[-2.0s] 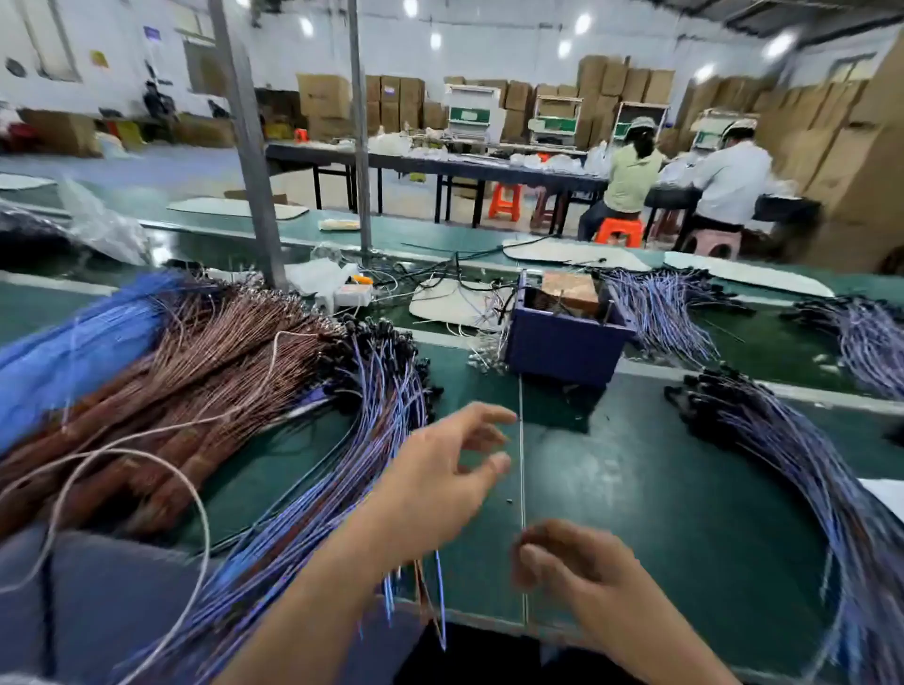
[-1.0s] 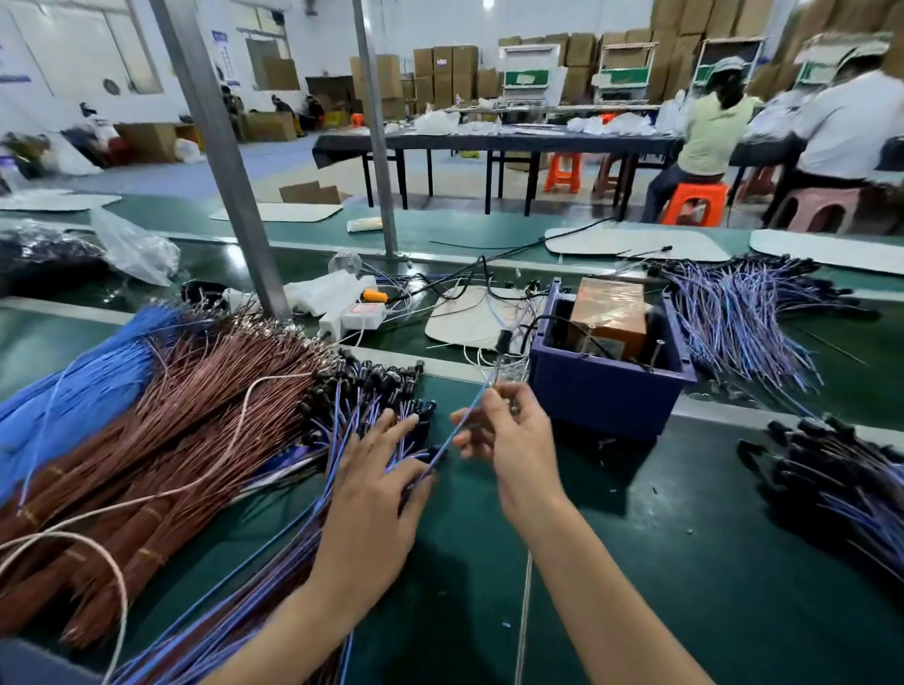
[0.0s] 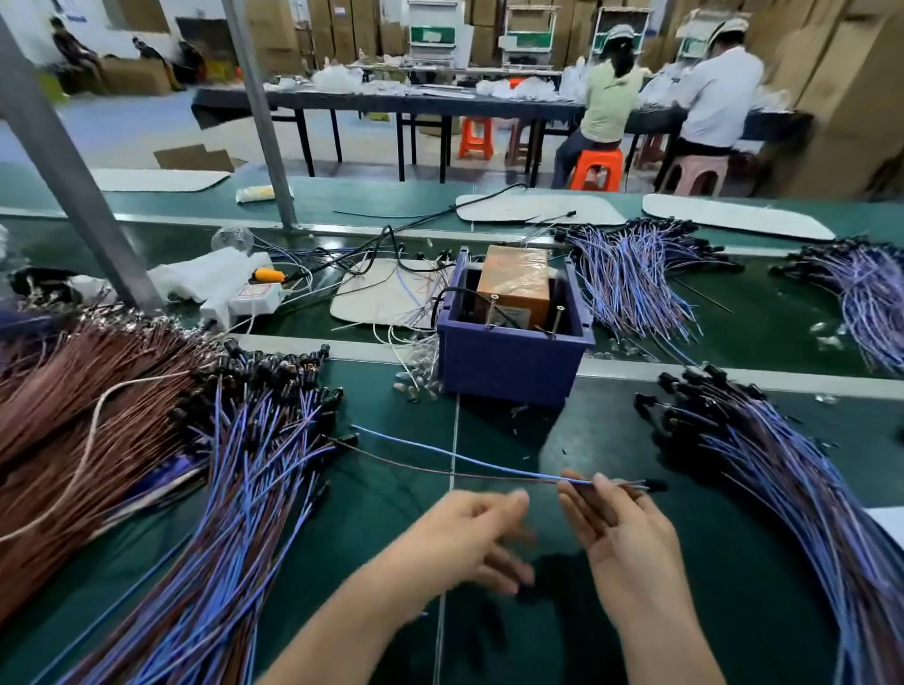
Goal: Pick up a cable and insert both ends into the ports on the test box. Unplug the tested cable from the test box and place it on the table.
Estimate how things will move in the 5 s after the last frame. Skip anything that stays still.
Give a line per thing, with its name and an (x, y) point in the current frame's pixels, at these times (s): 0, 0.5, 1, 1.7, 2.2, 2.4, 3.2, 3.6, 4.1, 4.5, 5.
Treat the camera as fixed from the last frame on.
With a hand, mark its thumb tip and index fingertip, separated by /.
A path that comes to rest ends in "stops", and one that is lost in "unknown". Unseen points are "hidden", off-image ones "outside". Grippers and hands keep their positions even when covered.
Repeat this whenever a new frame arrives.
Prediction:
blue and brown cable with black socket: (501, 470) (510, 487) (527, 475) (515, 504) (521, 517) (518, 519) (514, 553) (538, 602) (580, 565) (571, 558) (571, 558)
blue and brown cable with black socket: hidden hidden hidden hidden hidden hidden hidden hidden hidden (317, 530) (518, 464)
left hand: (523, 494)/(535, 525) (442, 352)/(458, 346) (529, 342)/(542, 346) (469, 361)/(482, 378) (481, 364)/(494, 382) (483, 363)/(496, 383) (475, 447)/(487, 456) (448, 554)/(459, 559) (331, 490)/(334, 464) (399, 437)/(409, 418) (500, 633)/(500, 654)
right hand: (591, 476)/(602, 482) (598, 517)/(609, 516) (519, 325)/(512, 329) (560, 364)/(545, 373) (550, 361)/(534, 367) (550, 359)/(534, 367) (560, 485)/(555, 467) (608, 511)/(598, 506) (595, 455)/(601, 431) (500, 422)/(466, 454) (547, 324)/(521, 323)

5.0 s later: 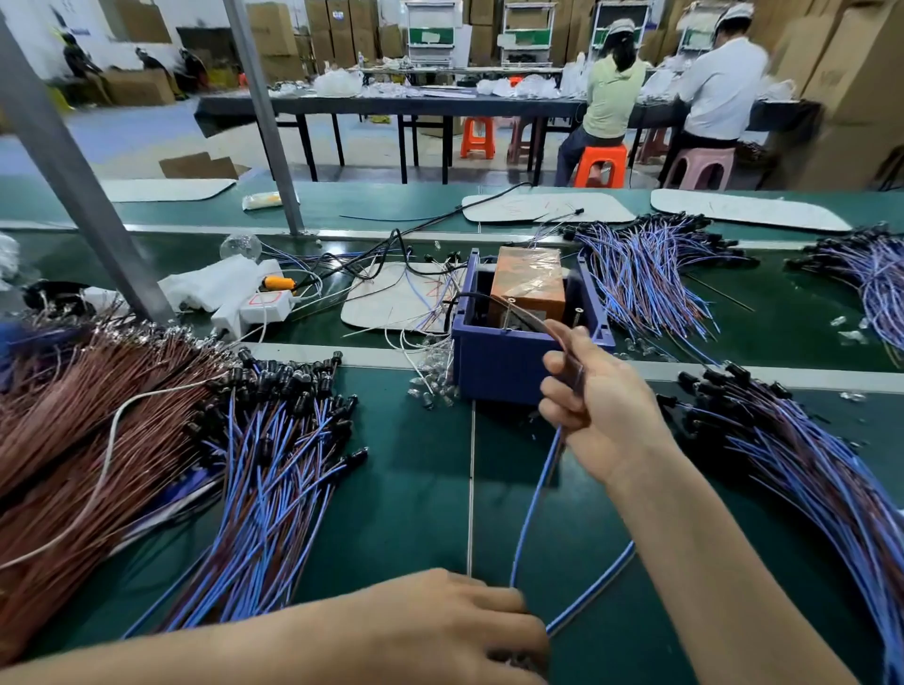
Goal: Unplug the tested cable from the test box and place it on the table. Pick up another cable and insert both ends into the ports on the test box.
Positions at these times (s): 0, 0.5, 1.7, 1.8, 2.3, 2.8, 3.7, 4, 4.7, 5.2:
blue and brown cable with black socket: (544, 473) (534, 484) (557, 497) (563, 497) (558, 499) (557, 501) (592, 574) stops
blue and brown cable with black socket: hidden hidden hidden hidden hidden hidden hidden hidden (408, 427) (567, 455)
left hand: (533, 651)/(533, 672) (509, 295)/(530, 305) (502, 374)/(524, 395) (506, 369)/(528, 388) (502, 355)/(523, 373) (505, 354)/(526, 372) (396, 523)/(452, 514) (348, 470)/(381, 432) (534, 504)/(583, 497) (501, 443)/(533, 430)
right hand: (568, 328)/(540, 327) (546, 325)/(510, 339) (570, 366)/(537, 420) (564, 371)/(530, 425) (554, 388)/(521, 439) (554, 388)/(519, 442) (527, 526)/(541, 574) (471, 517)/(520, 543) (484, 411)/(470, 412) (567, 353)/(557, 345)

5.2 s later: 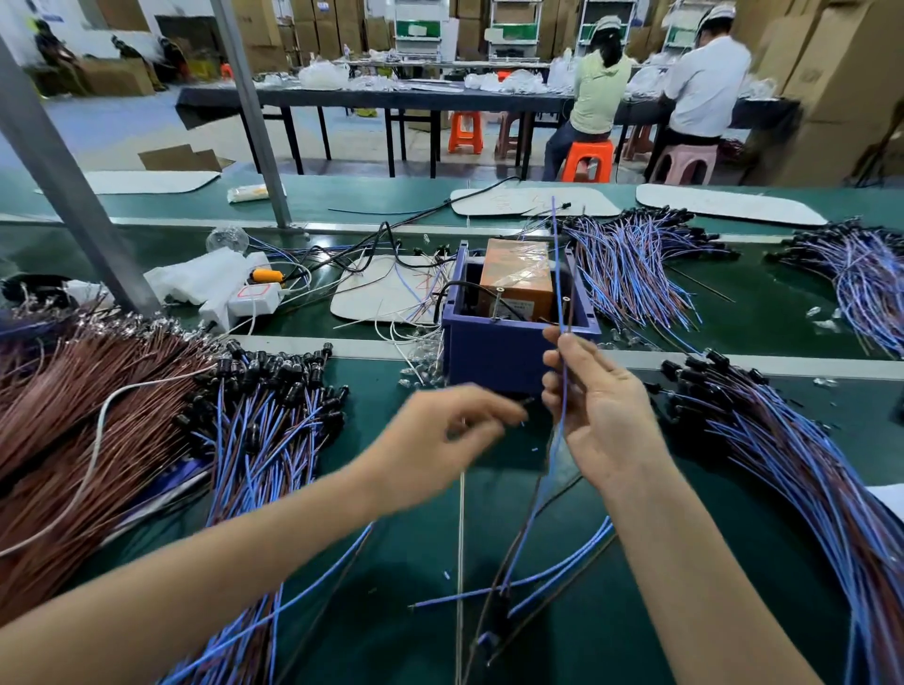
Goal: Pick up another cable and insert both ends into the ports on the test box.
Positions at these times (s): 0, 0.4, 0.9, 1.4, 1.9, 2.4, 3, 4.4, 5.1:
blue and brown cable with black socket: (555, 438) (559, 266) (526, 452) (529, 460) (537, 461) (531, 462) (526, 455) (518, 448) (519, 448)
left hand: (491, 427)/(522, 413) (539, 257)/(542, 183) (527, 390)/(539, 385) (528, 386)/(532, 396) (529, 369)/(531, 385) (490, 337)/(507, 366) (488, 331)/(504, 358) (487, 329)/(499, 370) (485, 324)/(495, 360)
right hand: (555, 339)/(545, 331) (559, 291)/(555, 271) (531, 404)/(532, 358) (523, 357)/(519, 359) (553, 348)/(547, 353) (554, 353)/(546, 362) (550, 353)/(544, 360) stops

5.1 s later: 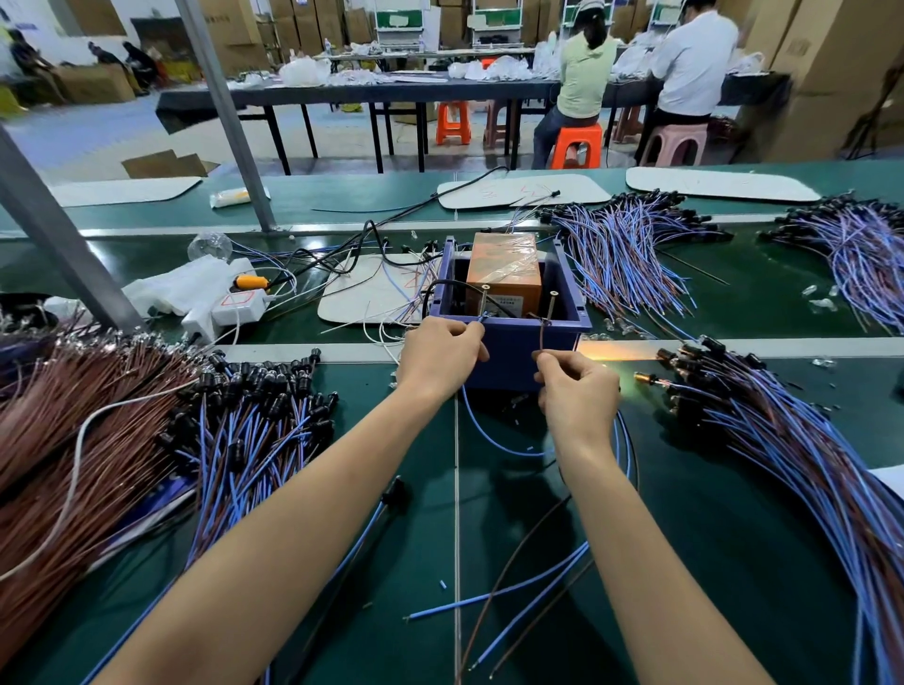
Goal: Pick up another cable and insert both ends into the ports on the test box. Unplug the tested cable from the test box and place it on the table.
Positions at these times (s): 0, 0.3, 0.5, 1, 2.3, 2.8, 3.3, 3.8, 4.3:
blue and brown cable with black socket: (511, 452) (512, 453) (513, 452) (513, 461) hidden (539, 553) stops
blue and brown cable with black socket: (339, 569) (339, 569) (339, 569) (339, 569) (497, 418) (563, 451) (598, 197) (557, 487) (557, 471)
left hand: (473, 323)/(485, 360) (474, 323)/(486, 362) (474, 321)/(486, 362) (482, 333)/(497, 371) (590, 518)/(615, 502) (524, 361)/(536, 314) (498, 138)/(559, 125) (529, 392)/(546, 409) (517, 367)/(542, 377)
right hand: (539, 355)/(529, 358) (537, 354)/(527, 356) (547, 352)/(537, 353) (550, 358)/(537, 358) (513, 373)/(491, 379) (616, 294)/(551, 314) (610, 203)/(582, 201) (542, 371)/(528, 341) (531, 349)/(526, 347)

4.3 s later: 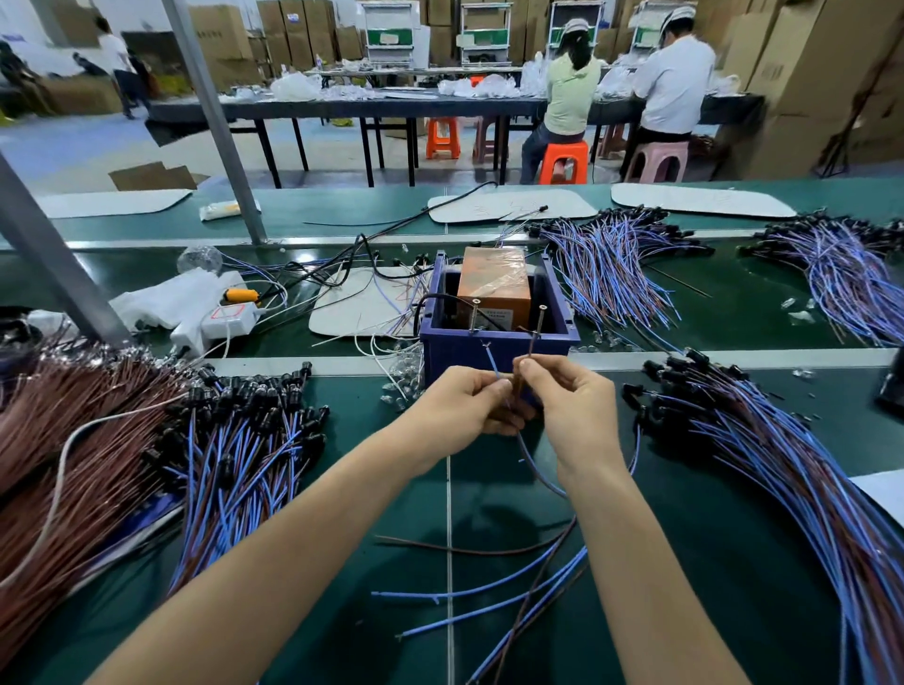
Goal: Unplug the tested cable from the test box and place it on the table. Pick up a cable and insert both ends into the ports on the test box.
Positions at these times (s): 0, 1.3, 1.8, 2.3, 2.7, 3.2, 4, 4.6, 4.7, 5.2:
blue and brown cable with black socket: (548, 483) (531, 468) (532, 502) (526, 530) stops
blue and brown cable with black socket: hidden hidden hidden hidden (316, 461) (538, 458) (516, 427) (548, 363) (567, 326) (525, 455)
left hand: (507, 380)/(532, 390) (479, 364)/(502, 392) (339, 523)/(425, 504) (301, 453)/(326, 424) (399, 371)/(416, 345) (528, 606)/(538, 597) (502, 282)/(522, 281) (448, 239)/(472, 235) (443, 229)/(465, 232) (498, 351)/(516, 364)
right hand: (521, 363)/(516, 361) (529, 352)/(511, 364) (611, 449)/(625, 449) (587, 406)/(595, 396) (512, 394)/(472, 427) (532, 336)/(506, 341) (492, 373)/(475, 373) (534, 380)/(520, 386) (563, 346)/(555, 337) (535, 391)/(510, 344)

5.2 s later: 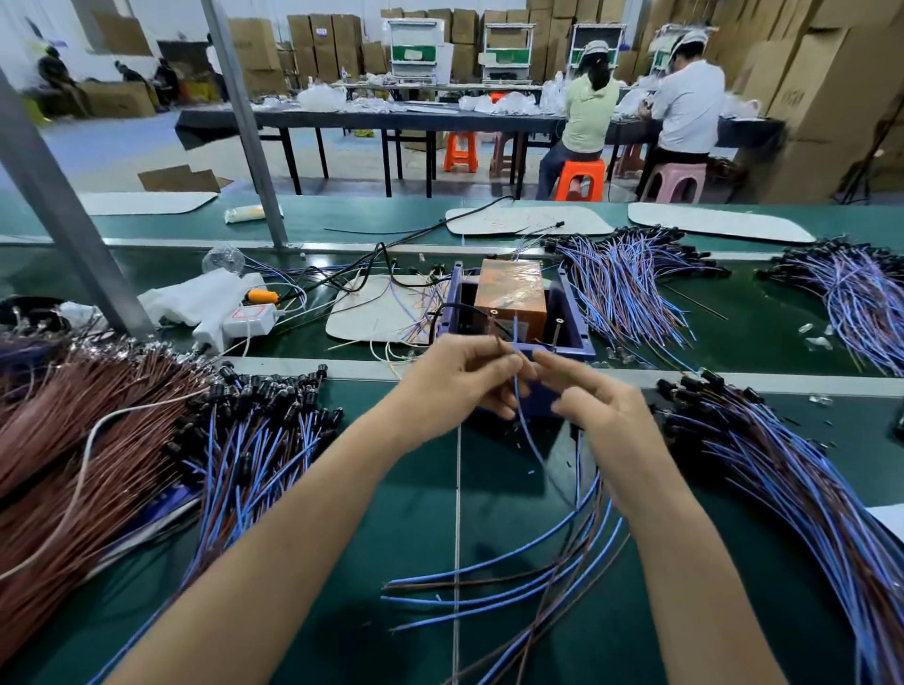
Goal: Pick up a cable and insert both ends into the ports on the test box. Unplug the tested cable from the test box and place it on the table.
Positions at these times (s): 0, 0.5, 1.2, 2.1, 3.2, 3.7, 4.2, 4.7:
blue and brown cable with black socket: (540, 463) (537, 477) (528, 498) (497, 548) hidden (525, 561) stops
blue and brown cable with black socket: hidden hidden hidden (292, 543) (391, 416) (595, 462) (584, 431) (567, 363)
left hand: (514, 361)/(532, 374) (499, 364)/(520, 371) (489, 356)/(509, 381) (326, 449)/(334, 428) (536, 455)/(573, 434) (483, 490)/(540, 486) (560, 256)/(591, 229) (530, 280)/(571, 250)
right hand: (550, 403)/(527, 355) (552, 360)/(550, 365) (551, 365)/(538, 370) (465, 497)/(475, 532) (491, 388)/(464, 392) (620, 363)/(605, 359) (562, 352)/(555, 343) (565, 376)/(565, 356)

